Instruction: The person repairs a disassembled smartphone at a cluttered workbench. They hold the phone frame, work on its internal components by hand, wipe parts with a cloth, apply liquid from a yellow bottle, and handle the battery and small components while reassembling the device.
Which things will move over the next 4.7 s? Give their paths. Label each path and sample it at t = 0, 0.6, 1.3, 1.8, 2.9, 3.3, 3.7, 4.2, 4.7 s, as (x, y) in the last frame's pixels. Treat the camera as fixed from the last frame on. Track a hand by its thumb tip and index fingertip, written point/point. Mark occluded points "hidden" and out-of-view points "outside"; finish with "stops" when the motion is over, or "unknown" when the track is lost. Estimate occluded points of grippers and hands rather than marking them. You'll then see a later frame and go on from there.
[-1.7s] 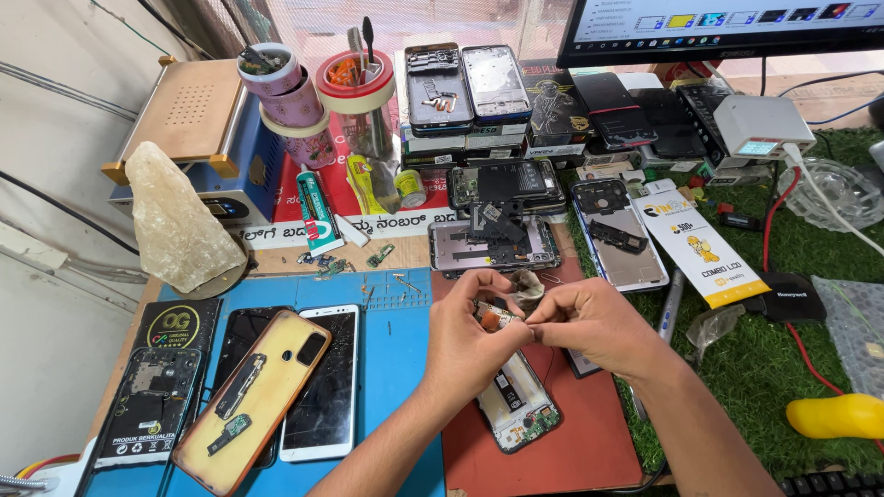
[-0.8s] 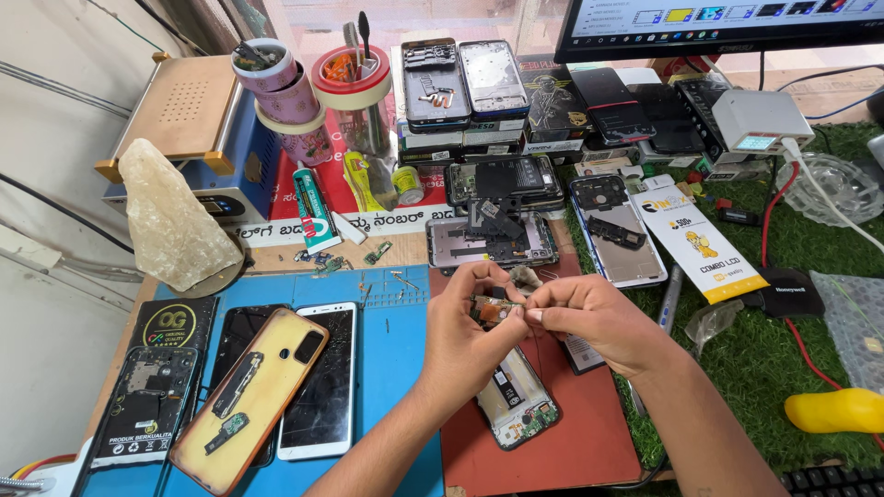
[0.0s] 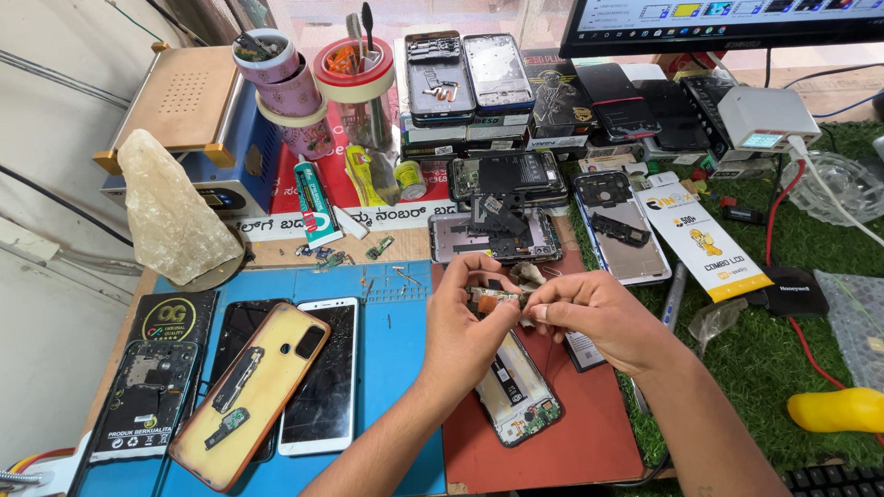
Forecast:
small green circuit board with copper patch: (497, 301) (498, 299) (498, 300) (502, 304) (492, 294) (474, 285) (474, 285) (484, 292) (495, 300)
left hand: (511, 300)/(496, 269) (512, 301)/(496, 266) (512, 296)/(499, 267) (520, 303)/(505, 264) (506, 290)/(492, 257) (493, 282)/(472, 251) (493, 281)/(472, 252) (502, 290)/(486, 261) (507, 297)/(504, 281)
right hand: (540, 316)/(529, 316) (540, 310)/(532, 316) (541, 308)/(540, 295) (544, 308)/(551, 286) (539, 318)/(528, 306) (532, 327)/(515, 324) (530, 329)/(519, 335) (536, 329)/(528, 325) (537, 320)/(528, 315)

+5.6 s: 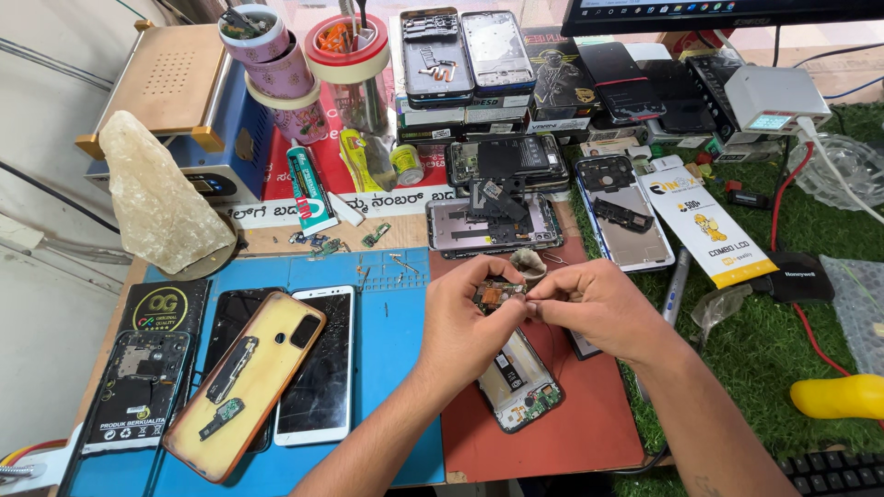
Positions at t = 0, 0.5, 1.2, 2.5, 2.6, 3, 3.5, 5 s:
small green circuit board with copper patch: (497, 294) (496, 296) (496, 296) (492, 297) (493, 298) (491, 287) (493, 280) (501, 269)
left hand: (516, 299)/(511, 283) (521, 302)/(512, 285) (521, 302)/(514, 284) (515, 298)/(512, 283) (516, 298)/(513, 283) (510, 290)/(499, 257) (515, 302)/(508, 262) (513, 277)/(500, 241)
right hand: (537, 308)/(526, 306) (536, 310)/(525, 311) (535, 310)/(524, 309) (534, 313)/(523, 308) (533, 312)/(523, 309) (530, 304)/(521, 302) (532, 299)/(520, 296) (539, 292)/(528, 288)

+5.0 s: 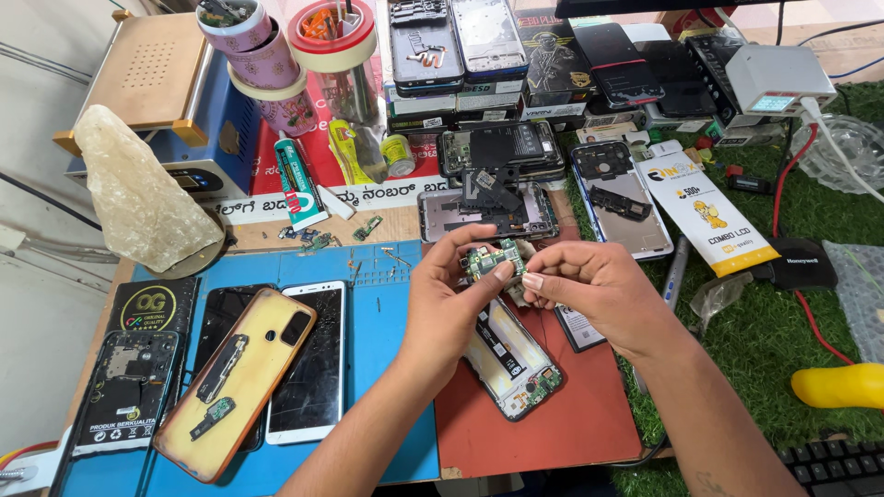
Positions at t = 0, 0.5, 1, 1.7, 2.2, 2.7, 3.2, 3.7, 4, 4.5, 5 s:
small green circuit board with copper patch: (496, 261) (508, 266) (497, 270) (508, 250) (503, 237) (501, 234) (503, 234) (507, 234) (514, 237) stops
left hand: (508, 269)/(494, 232) (514, 268)/(515, 232) (508, 270)/(503, 248) (507, 267)/(502, 253) (498, 263)/(496, 256) (495, 262)/(497, 250) (496, 260)/(498, 250) (501, 264)/(503, 252) (508, 265)/(509, 254) (512, 270)/(514, 259) (513, 271)/(513, 261)

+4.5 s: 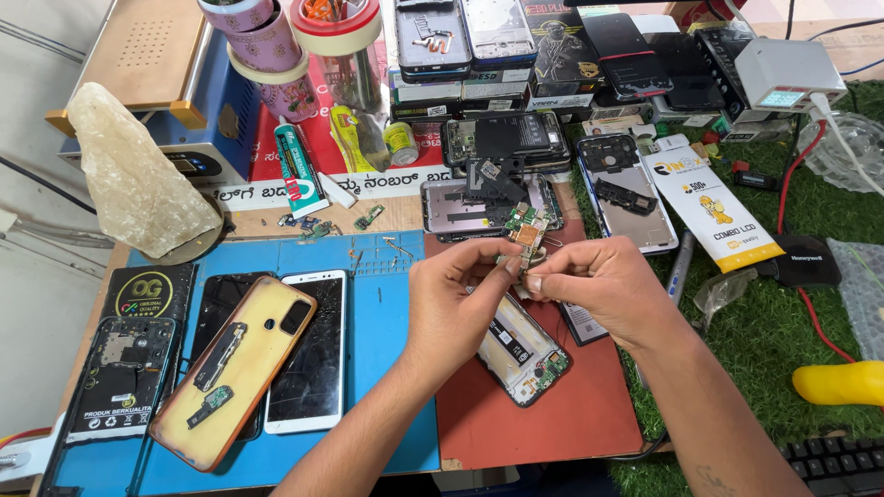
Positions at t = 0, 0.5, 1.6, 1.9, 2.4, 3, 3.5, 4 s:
small green circuit board with copper patch: (526, 233) (520, 234) (506, 241) stops
right hand: (539, 285)/(533, 279) (541, 282)/(535, 277) (531, 270)/(531, 258) (531, 270)/(532, 257) (531, 268)/(528, 261) (533, 269)/(532, 258) (534, 269)/(531, 261) (527, 277)/(532, 261)

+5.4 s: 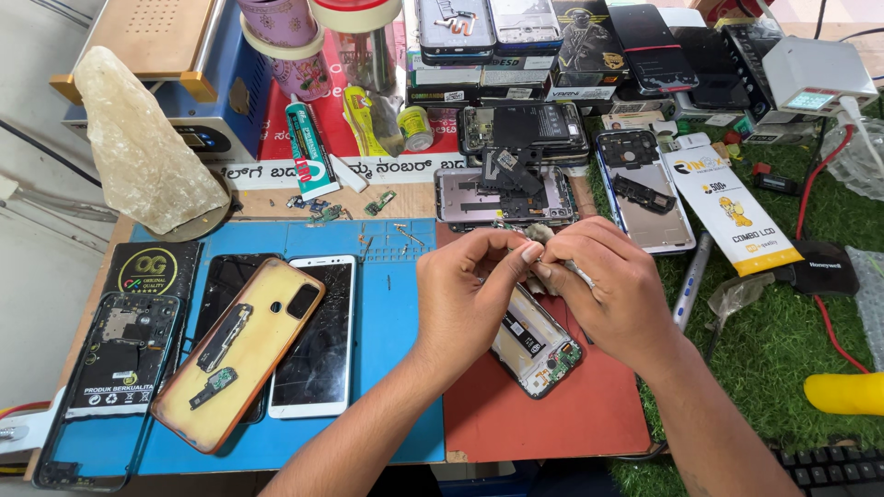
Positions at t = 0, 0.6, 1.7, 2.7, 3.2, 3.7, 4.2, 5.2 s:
small green circuit board with copper patch: (521, 235) (521, 231) (521, 234) (522, 229) (509, 236) (499, 232) (501, 262) (500, 247)
open phone frame with black flex cable: (525, 338) (525, 338) (525, 338) (525, 338) (525, 338) (525, 338) (525, 338) (547, 345)
left hand: (531, 246)/(530, 250) (531, 246)/(528, 244) (537, 249)/(531, 247) (529, 244)/(526, 239) (575, 308)/(549, 295) (575, 401)/(559, 373) (530, 368)/(515, 331) (487, 316)/(468, 254)
right hand: (541, 264)/(550, 251) (544, 263)/(557, 253) (548, 267)/(554, 252) (542, 256)/(549, 245) (534, 253)/(540, 246) (520, 243)/(526, 243) (514, 270)/(525, 267) (522, 258)/(526, 252)

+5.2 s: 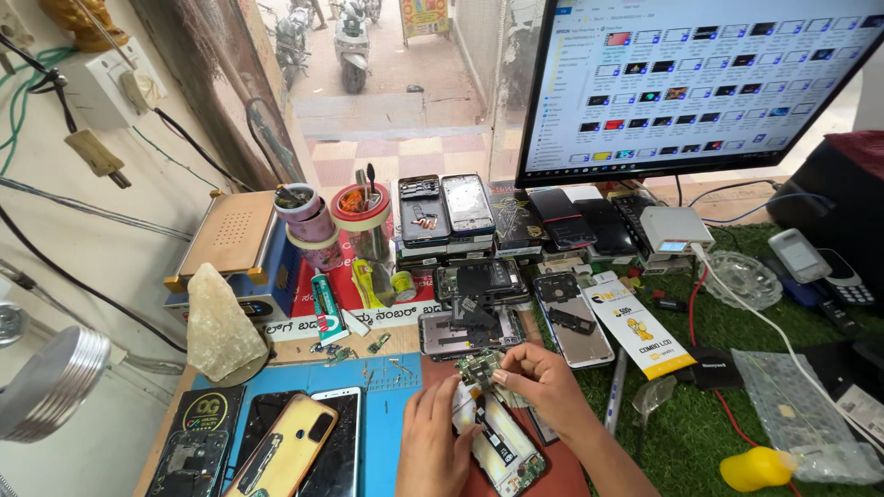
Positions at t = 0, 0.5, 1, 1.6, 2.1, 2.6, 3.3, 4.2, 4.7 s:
small green circuit board with copper patch: (481, 367) (477, 379) (472, 384) (473, 390) stops
open phone frame with black flex cable: (495, 438) (490, 451) (476, 454) (480, 447) (482, 444) (483, 445) (484, 441) (479, 439) (475, 436)
left hand: (475, 430)/(453, 375) (472, 441)/(446, 339) (462, 452)/(452, 342) (460, 394)/(467, 370) (459, 401)/(466, 374) (459, 403)/(470, 377) (464, 399)/(469, 380) stops
right hand: (499, 375)/(503, 369) (494, 390)/(500, 381) (491, 394)/(496, 385) (523, 426)/(521, 413) outside/(535, 496) outside outside/(536, 496) outside/(531, 481) (527, 474)/(535, 466)

